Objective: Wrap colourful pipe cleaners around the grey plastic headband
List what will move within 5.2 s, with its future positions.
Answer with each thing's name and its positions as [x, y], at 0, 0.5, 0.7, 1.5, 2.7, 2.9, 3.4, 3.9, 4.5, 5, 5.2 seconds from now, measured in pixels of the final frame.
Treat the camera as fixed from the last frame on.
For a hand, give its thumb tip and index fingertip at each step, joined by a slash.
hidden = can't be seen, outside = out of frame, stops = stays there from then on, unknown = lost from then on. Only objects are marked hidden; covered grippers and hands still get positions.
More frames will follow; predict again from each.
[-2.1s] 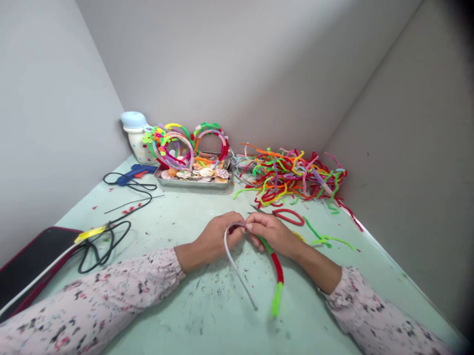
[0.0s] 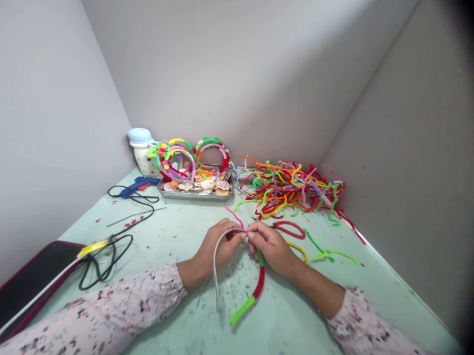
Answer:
grey headband partly wrapped in green and red: [244, 232] [244, 231] [244, 231] [247, 232] [247, 230] [246, 230] [244, 231] [245, 231] [251, 237] stops
pink pipe cleaner: [237, 219] [242, 215] [244, 216] [250, 224] [244, 223] [243, 222] [241, 220] [242, 224] [246, 233] [247, 238] [245, 237]
left hand: [245, 235]/[245, 238] [242, 234]/[247, 235] [241, 234]/[247, 235] [244, 235]/[247, 237] [239, 231]/[245, 232] [238, 230]/[243, 231] [237, 228]/[241, 229] [238, 228]/[241, 230] [240, 231]/[245, 235] [242, 234]/[247, 238] [241, 232]/[245, 235]

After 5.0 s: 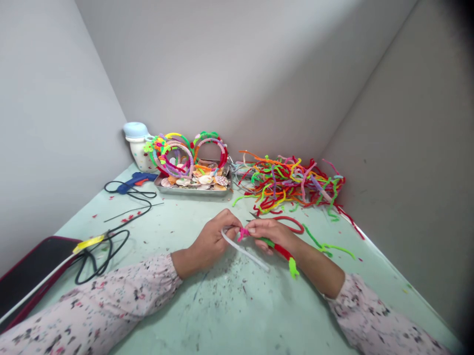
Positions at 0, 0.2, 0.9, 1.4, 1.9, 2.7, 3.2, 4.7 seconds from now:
pink pipe cleaner: [243, 233] [241, 232] [236, 234] [232, 242] [240, 229] [241, 230] stops
left hand: [238, 229]/[243, 233] [237, 227]/[241, 230] [239, 220]/[233, 236] [241, 227]/[238, 235] [237, 232]/[239, 236] [236, 232]/[238, 237] [238, 235]/[240, 239] [238, 238]/[241, 239]
right hand: [250, 232]/[246, 235] [249, 230]/[246, 234] [248, 230]/[243, 230] [246, 232]/[241, 235] [246, 231]/[242, 235] [246, 231]/[245, 238] [245, 233]/[246, 241] [247, 235]/[250, 245]

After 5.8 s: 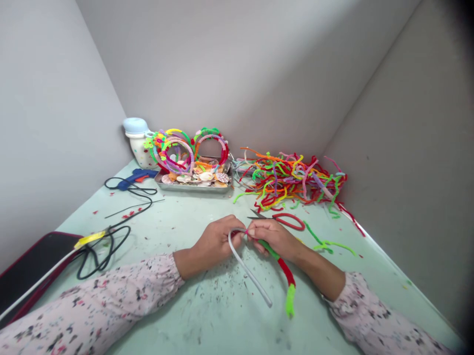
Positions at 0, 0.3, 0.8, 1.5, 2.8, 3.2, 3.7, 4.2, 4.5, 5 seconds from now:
grey headband partly wrapped in green and red: [248, 234] [250, 236] [250, 240] [248, 222] [244, 223] stops
pink pipe cleaner: [245, 232] [247, 235] [250, 240] [240, 215] [239, 211] [238, 211] [240, 210] [244, 212] [244, 216] [245, 218]
left hand: [242, 235]/[248, 237] [245, 238]/[249, 240] [238, 240]/[248, 241] [236, 222]/[235, 204] [242, 224]/[243, 228] stops

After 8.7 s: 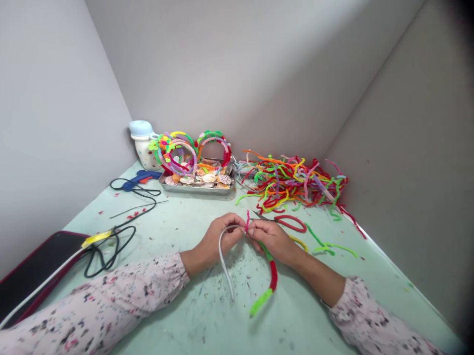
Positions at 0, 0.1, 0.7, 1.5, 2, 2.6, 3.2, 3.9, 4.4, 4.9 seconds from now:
pink pipe cleaner: [247, 222] [248, 222] [249, 218] [248, 220] [248, 221] [247, 224] [247, 224] [246, 225] [245, 227] [246, 233]

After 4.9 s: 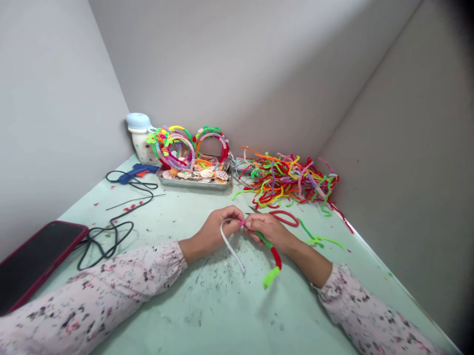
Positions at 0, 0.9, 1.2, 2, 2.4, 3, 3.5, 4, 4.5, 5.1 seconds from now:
pink pipe cleaner: [244, 224] [244, 222] [245, 223] [243, 229] [244, 227] [243, 228] [243, 231] [236, 238] [244, 225] [243, 224]
left hand: [242, 224]/[245, 224] [242, 224]/[245, 222] [242, 225]/[246, 225] [244, 228]/[248, 225] [244, 226]/[245, 227] [244, 219]/[242, 230] [248, 220]/[239, 235] [245, 223]/[237, 235] [242, 226]/[238, 236] [240, 227]/[241, 232]

